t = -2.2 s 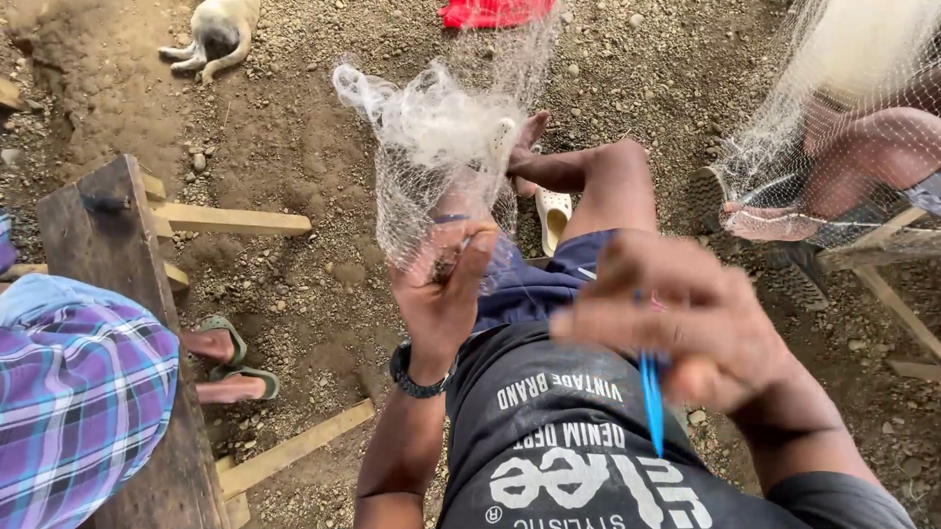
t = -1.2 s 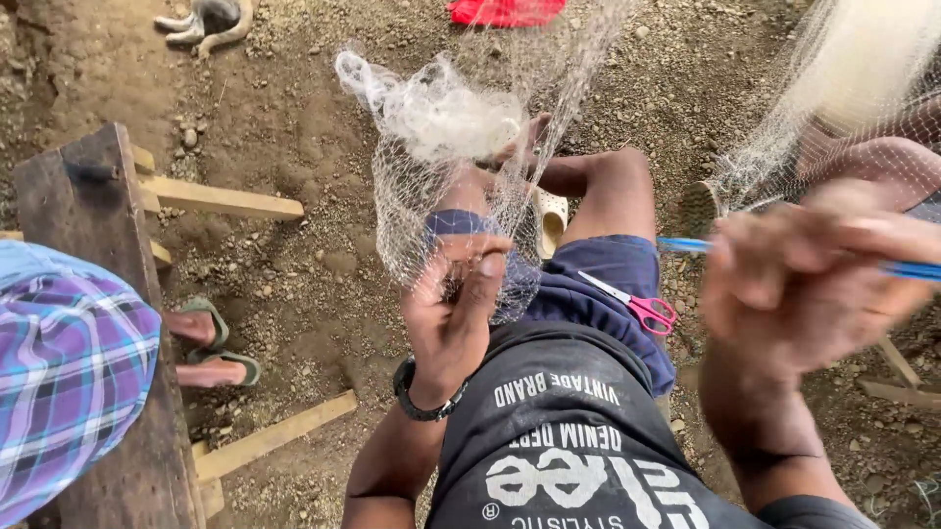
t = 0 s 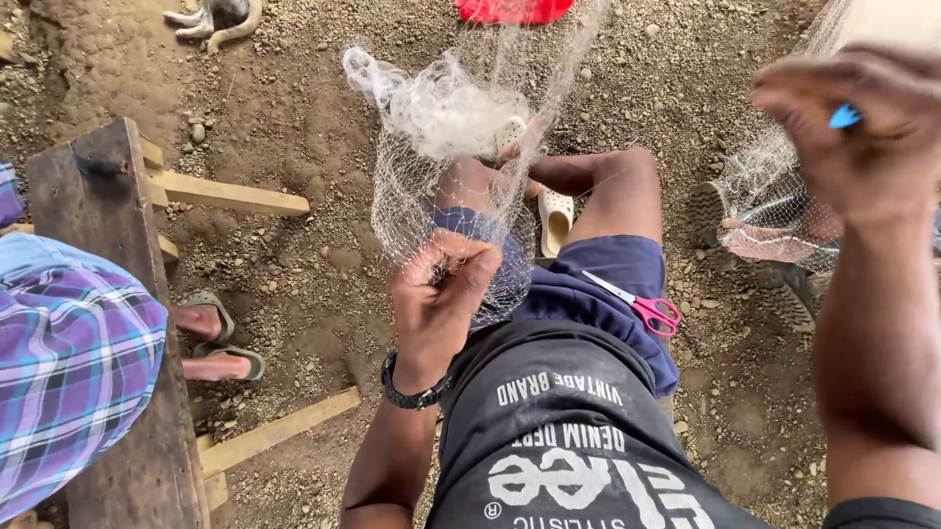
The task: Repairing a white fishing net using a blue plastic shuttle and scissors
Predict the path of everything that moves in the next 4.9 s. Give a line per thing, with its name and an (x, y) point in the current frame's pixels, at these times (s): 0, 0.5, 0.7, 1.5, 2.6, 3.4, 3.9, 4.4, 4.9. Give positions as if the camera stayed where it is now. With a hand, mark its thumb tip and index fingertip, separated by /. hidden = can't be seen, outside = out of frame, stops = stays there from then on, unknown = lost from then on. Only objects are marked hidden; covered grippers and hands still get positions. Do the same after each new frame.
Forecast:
blue plastic netting shuttle: (848, 116) (706, 251) (745, 257) (557, 465) (520, 241) (739, 441) (708, 356) (717, 430) (820, 359)
white fishing net: (463, 176) (474, 175) (481, 164) (484, 161) (472, 169) (490, 171) (490, 174) (504, 173) (523, 160)
left hand: (494, 264)/(492, 262) (493, 264)/(496, 279) (505, 255)/(507, 239) (528, 283)/(511, 261) (488, 244)/(487, 226) (512, 272)/(512, 255) (515, 270)/(512, 254) (505, 280)/(499, 285) (534, 246)/(549, 239)
right hand: (751, 91)/(759, 79) (664, 246)/(654, 238) (695, 260)/(681, 246) (528, 523)/(458, 462) (554, 258)/(534, 206) (723, 410)/(723, 388) (667, 350)/(646, 332) (672, 405)/(644, 374) (746, 327)/(738, 316)

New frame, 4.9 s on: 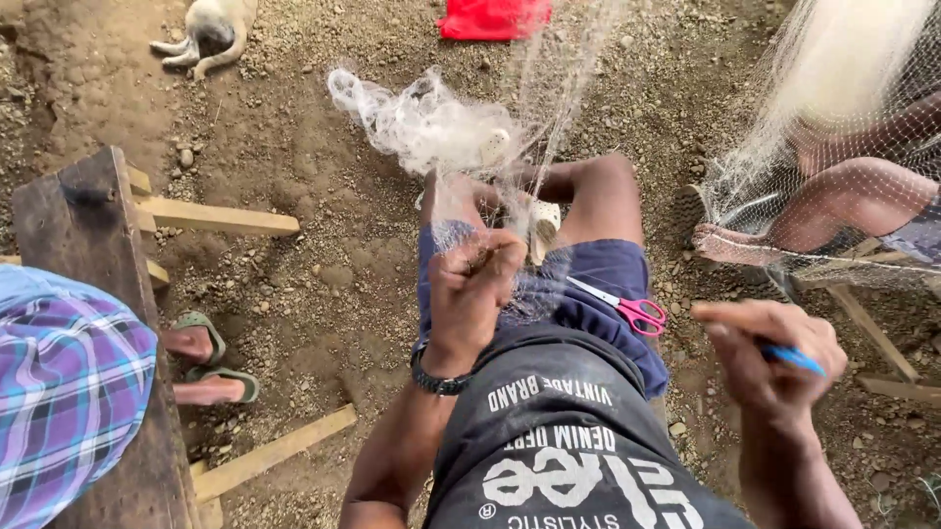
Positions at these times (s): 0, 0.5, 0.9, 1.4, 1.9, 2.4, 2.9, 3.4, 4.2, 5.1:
blue plastic netting shuttle: (787, 354) (581, 327) (573, 327) (578, 328) (575, 327) (573, 325) (571, 325) (572, 324) (571, 322) (579, 288)
white fishing net: (494, 176) (501, 173) (487, 171) (486, 175) (487, 174) (486, 173) (484, 174) (486, 174) (485, 175) (461, 173)
left hand: (509, 258)/(524, 250) (506, 202)/(528, 185) (471, 204)/(494, 193) (447, 215)/(481, 193) (444, 215)/(477, 200) (436, 215)/(469, 199) (435, 218)/(465, 193) (432, 220)/(464, 202) (429, 217)/(462, 213) (464, 219)/(462, 205)
right hand: (716, 326)/(708, 316) (549, 307)/(556, 319) (548, 312)/(550, 324) (562, 320)/(552, 327) (556, 319)/(548, 325) (551, 317)/(546, 322) (552, 317)/(542, 318) (553, 316)/(541, 317) (552, 316)/(540, 315) (596, 306)/(550, 256)

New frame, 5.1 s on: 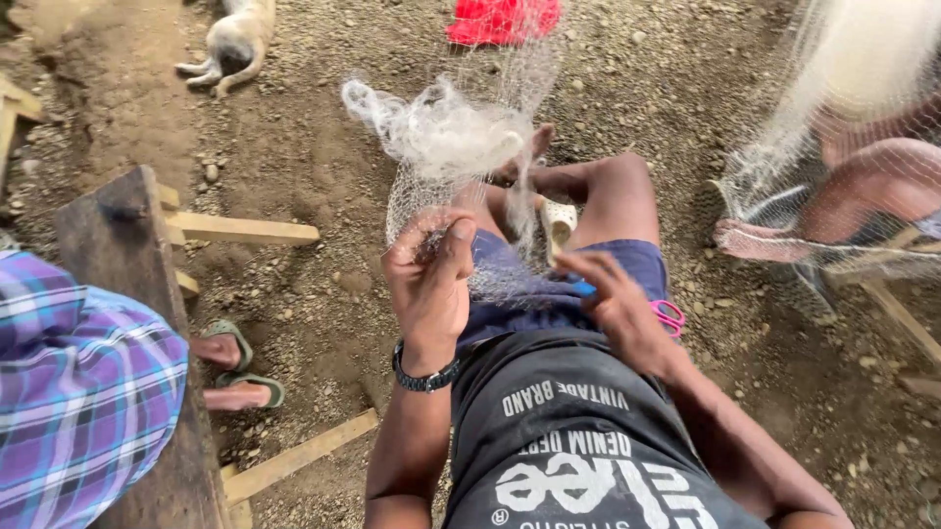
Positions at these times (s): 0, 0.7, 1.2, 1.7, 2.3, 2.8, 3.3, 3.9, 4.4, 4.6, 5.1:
blue plastic netting shuttle: (587, 289) (495, 218) (504, 226) (510, 232) (502, 242) (778, 319) (842, 293) (691, 261) (505, 435) (487, 419) (549, 270)
white fishing net: (465, 179) (435, 192) (448, 189) (464, 184) (472, 187) (442, 196) (436, 204) (444, 203) (487, 197) (476, 196) (467, 199)
left hand: (468, 225)/(467, 211) (426, 259)/(433, 242) (444, 256)/(448, 239) (483, 262)/(475, 238) (508, 270)/(494, 252) (466, 287)/(441, 258) (444, 289)/(427, 285) (449, 298)/(430, 233) (495, 316)/(505, 302) (494, 322)/(497, 296) (503, 307)/(506, 304)
right hand: (603, 308)/(558, 258) (515, 211)/(499, 202) (516, 221)/(509, 213) (550, 244)/(529, 195) (506, 243)/(499, 225) outside/(896, 402) (929, 297)/(918, 320) (677, 282)/(665, 261) (515, 447)/(486, 396) (505, 446)/(466, 386) (560, 263)/(562, 247)

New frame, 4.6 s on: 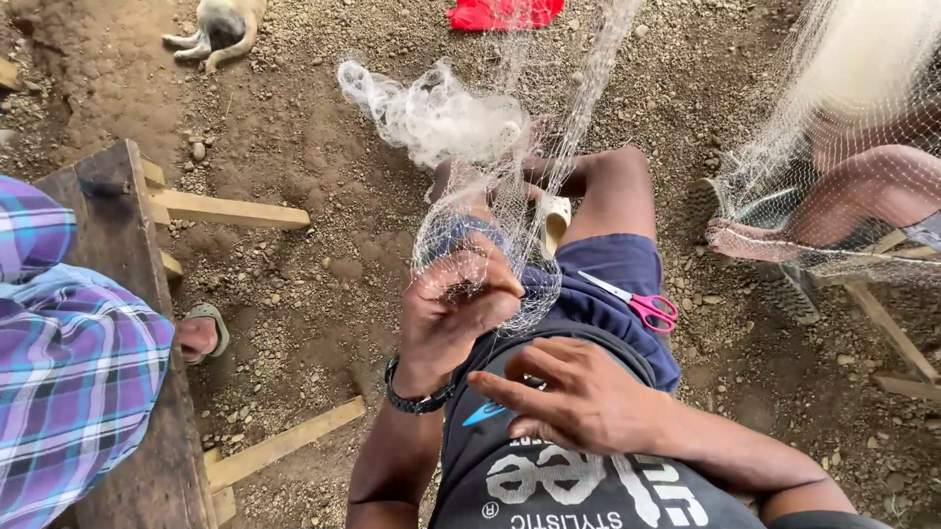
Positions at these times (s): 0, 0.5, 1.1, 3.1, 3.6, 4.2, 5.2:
blue plastic netting shuttle: (494, 410) (561, 259) (574, 322) (618, 409) (610, 403) (602, 397) (616, 396)
white fishing net: (491, 179) (483, 181) (487, 181) (476, 191) (480, 189) (478, 187) (466, 195)
left hand: (506, 311)/(509, 285) (517, 295)/(520, 293) (531, 272)/(534, 265) (509, 299)/(510, 283) (472, 287)/(521, 283) (456, 268)/(498, 288) (489, 309)/(500, 284)
right hand: (512, 438)/(473, 376) (573, 253)/(575, 236) (559, 335)/(563, 342) (593, 389)/(561, 370) (582, 386)/(557, 367) (577, 385)/(552, 361) (588, 383)/(560, 363)

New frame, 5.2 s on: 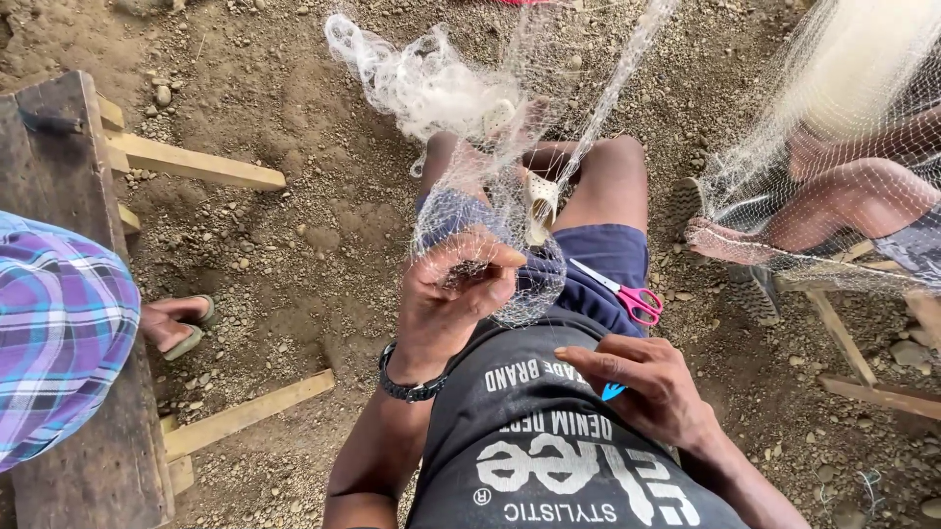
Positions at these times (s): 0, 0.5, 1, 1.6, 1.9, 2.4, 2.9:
blue plastic netting shuttle: (616, 388) (497, 465) (699, 234) (564, 216) (553, 227) (578, 339) (623, 368)
white fishing net: (488, 165) (496, 169) (487, 159) (486, 159) (491, 155) (509, 149) (516, 157)
left hand: (503, 290)/(515, 265) (545, 309)/(537, 293) (516, 262)/(519, 251) (533, 258)/(530, 262) (543, 247)/(537, 258) (554, 228)/(550, 253) (548, 240)/(541, 251)
right hand: (587, 373)/(561, 351) (495, 477)/(462, 398) (717, 200)/(698, 201) (563, 224)/(551, 219) (552, 264)/(542, 233) (574, 351)/(586, 392) (607, 333)/(590, 319)

